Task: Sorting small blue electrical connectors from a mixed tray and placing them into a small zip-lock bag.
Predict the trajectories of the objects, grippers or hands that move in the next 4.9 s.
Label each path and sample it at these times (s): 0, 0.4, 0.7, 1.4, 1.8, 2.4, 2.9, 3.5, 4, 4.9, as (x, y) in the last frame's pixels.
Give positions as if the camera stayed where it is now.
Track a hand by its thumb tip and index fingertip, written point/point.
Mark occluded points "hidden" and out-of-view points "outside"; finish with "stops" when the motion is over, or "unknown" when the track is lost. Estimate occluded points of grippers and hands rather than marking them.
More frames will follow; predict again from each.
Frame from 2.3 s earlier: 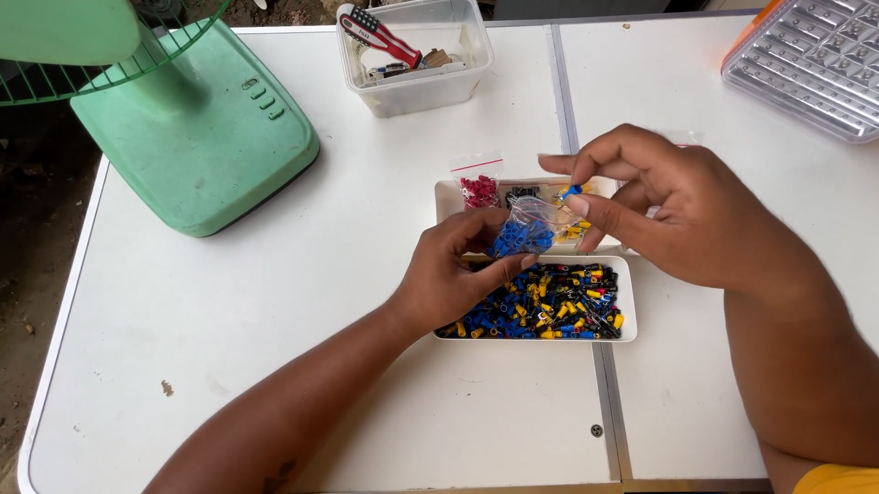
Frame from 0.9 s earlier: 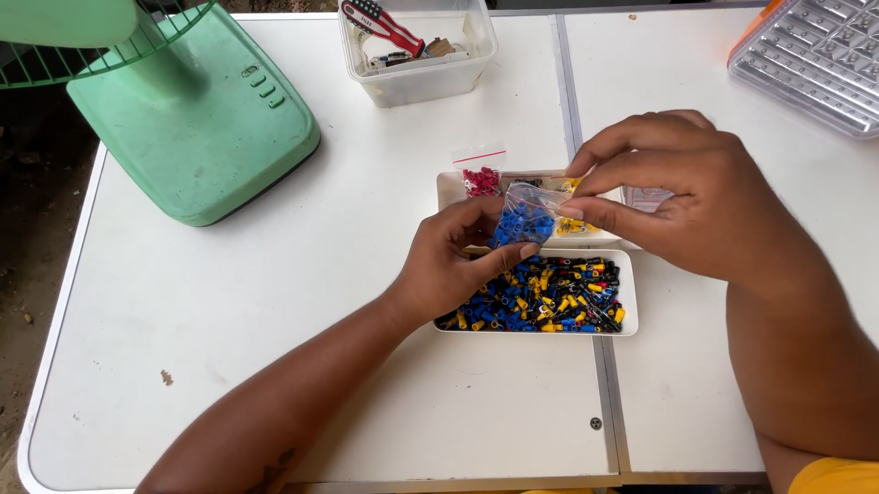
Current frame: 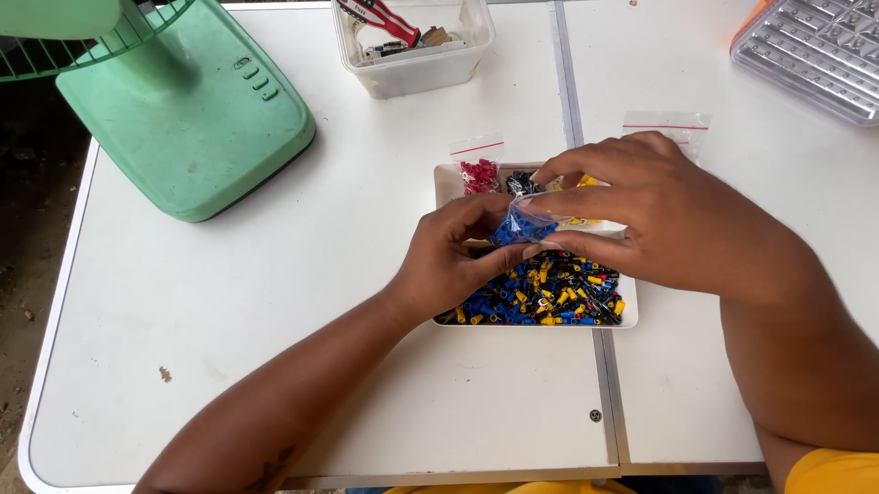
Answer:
small zip-lock bag of blue connectors: (523, 222) (527, 217) (530, 211) (522, 199) (520, 197) (527, 217) (527, 215) (526, 216) (529, 211) (523, 225)
blue electrical connector: hidden hidden hidden hidden hidden (558, 189) (562, 168) (547, 188) hidden hidden
left hand: (529, 252)/(525, 207) (528, 251)/(520, 201) (531, 250)/(521, 208) (518, 236)/(509, 197) (520, 235)/(510, 193) (530, 249)/(520, 205) stops
right hand: (559, 243)/(530, 210) (568, 224)/(560, 218) (577, 202)/(590, 194) (535, 273)/(541, 276) (542, 285)/(543, 280) (571, 198)/(561, 180) (568, 177)/(565, 157) (556, 200)/(546, 179) (591, 219)/(576, 165) (580, 237)/(565, 217)

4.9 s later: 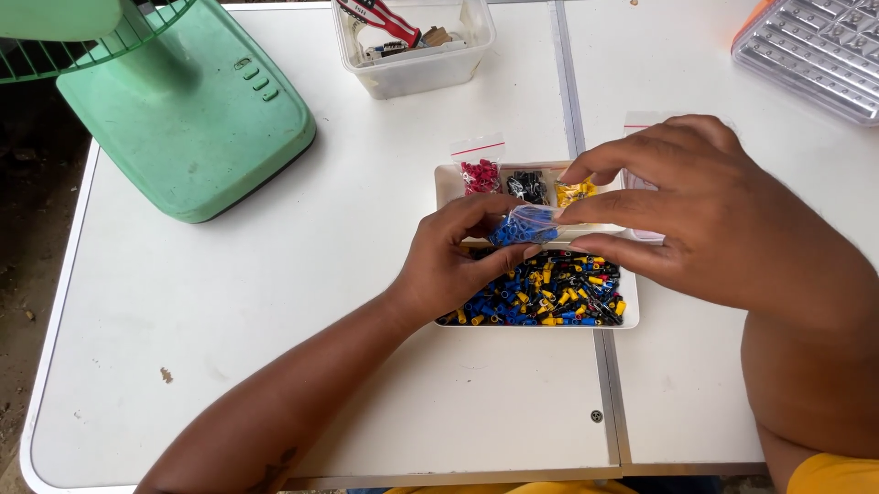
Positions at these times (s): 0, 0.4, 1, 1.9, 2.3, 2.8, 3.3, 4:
right hand: (581, 238)/(567, 219) (571, 254)/(554, 222) (571, 241)/(549, 234) (607, 220)/(566, 226) (595, 232)/(557, 230) (599, 219)/(572, 231) (579, 240)/(547, 241) (575, 237)/(534, 237)

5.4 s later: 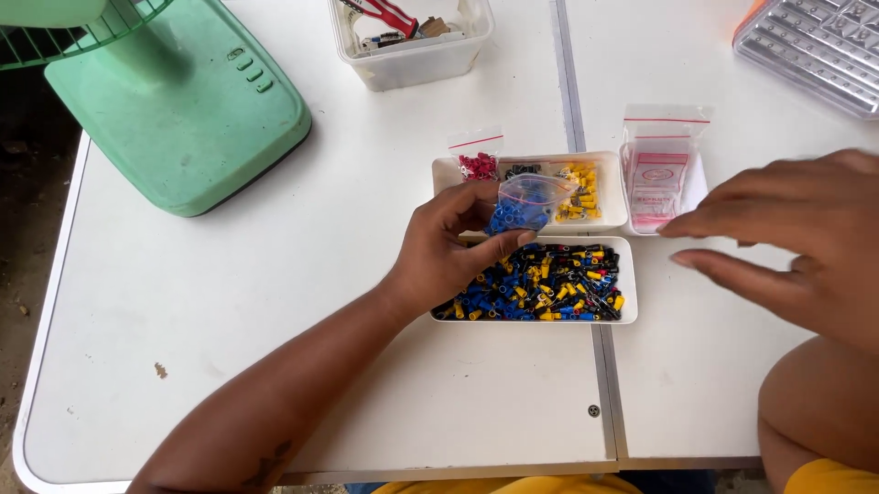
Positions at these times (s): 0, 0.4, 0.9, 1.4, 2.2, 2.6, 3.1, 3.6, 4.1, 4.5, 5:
small zip-lock bag of blue connectors: (526, 203) (518, 199) (512, 196) (512, 195) (523, 219) (524, 224) (525, 229) (528, 226) (523, 227) (524, 224) (519, 235)
blue electrical connector: hidden hidden hidden hidden (562, 194) (556, 203) (571, 208) (568, 202) (539, 217) hidden hidden
left hand: (525, 239)/(514, 195) (520, 236)/(508, 188) (514, 229)/(500, 183) (513, 228)/(497, 186) (529, 246)/(517, 200) (530, 249)/(522, 205) (529, 251)/(526, 211) (531, 250)/(525, 213) (530, 250)/(525, 212) (529, 247)/(523, 203) (531, 253)/(530, 217)
right hand: (681, 256)/(662, 228) (554, 238)/(544, 251) (548, 230)/(550, 253) (538, 244)/(549, 245) (590, 190)/(585, 185) (585, 194)/(578, 191) (599, 207)/(581, 195) (594, 205)/(585, 192) (559, 212)/(556, 214) (548, 222)/(561, 198) (540, 228)/(542, 225)

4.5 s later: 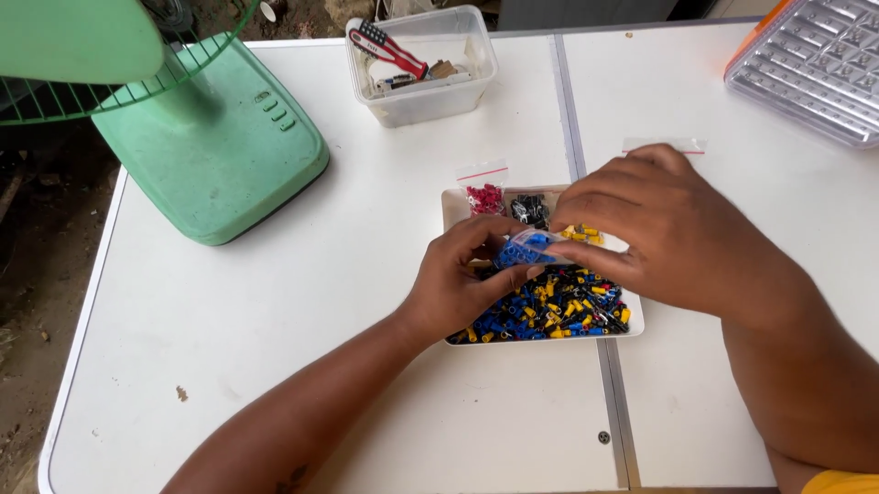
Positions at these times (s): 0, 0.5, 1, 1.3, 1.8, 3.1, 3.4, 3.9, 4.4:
left hand: (534, 272)/(527, 230) (537, 277)/(534, 243) (539, 279)/(535, 243) (536, 276)/(531, 241) (534, 276)/(532, 243) (538, 282)/(537, 247) stops
right hand: (551, 248)/(562, 226) (544, 254)/(546, 251) (569, 236)/(570, 230) (564, 287)/(571, 243) (561, 271)/(526, 246) (565, 278)/(546, 263) (568, 269)/(547, 262) (558, 281)/(527, 271) (557, 281)/(526, 254)

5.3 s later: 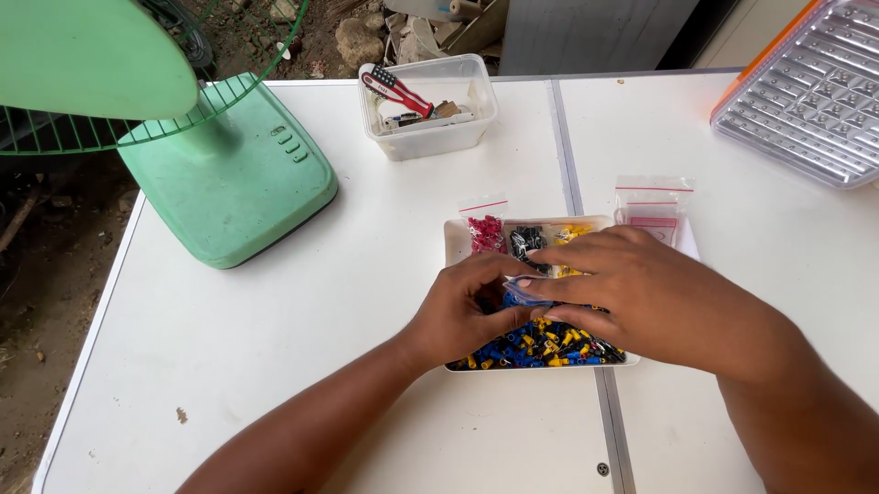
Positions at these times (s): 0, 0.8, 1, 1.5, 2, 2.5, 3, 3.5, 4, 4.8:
small zip-lock bag of blue connectors: (523, 292) (522, 290) (524, 290) (523, 289) (521, 286) (525, 289) (531, 286) (528, 276) stops
right hand: (558, 317)/(522, 289) (562, 325)/(523, 290) (557, 318)/(526, 289) (570, 321)/(534, 293) (556, 294)/(537, 283) (559, 292)/(549, 290) (582, 276)/(563, 278) (591, 338)/(566, 319) (554, 354)/(533, 357) (588, 338)/(587, 323)

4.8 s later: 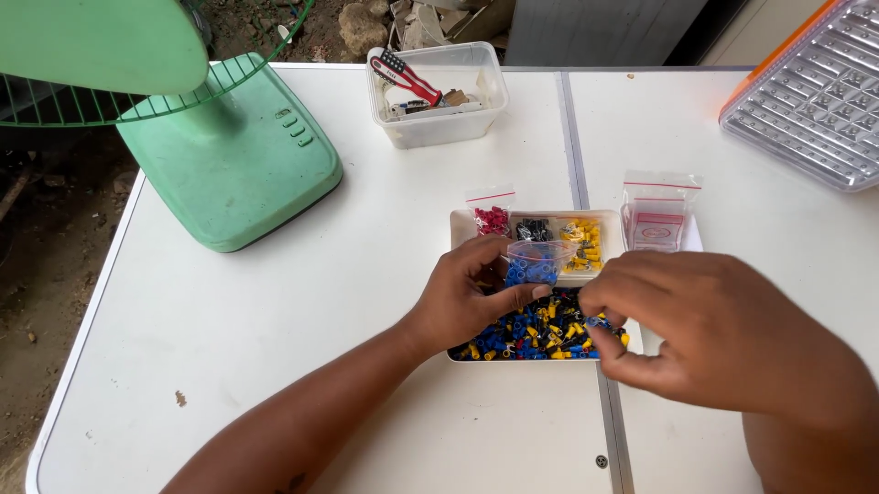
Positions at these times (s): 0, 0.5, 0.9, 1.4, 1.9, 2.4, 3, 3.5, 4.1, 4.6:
blue electrical connector: (597, 322) (645, 272) (606, 240) hidden hidden hidden hidden hidden hidden hidden
left hand: (543, 290)/(532, 269) (542, 292)/(539, 264) (544, 294)/(537, 265) (545, 297)/(542, 265) stops
right hand: (597, 330)/(596, 314) (658, 280)/(663, 276) (626, 250)/(612, 232) (587, 245)/(568, 248) (573, 252)/(558, 249) (561, 270)/(555, 267) (572, 276)/(569, 264) (557, 287)/(553, 272) (559, 284)/(562, 278) (547, 285)/(546, 282)

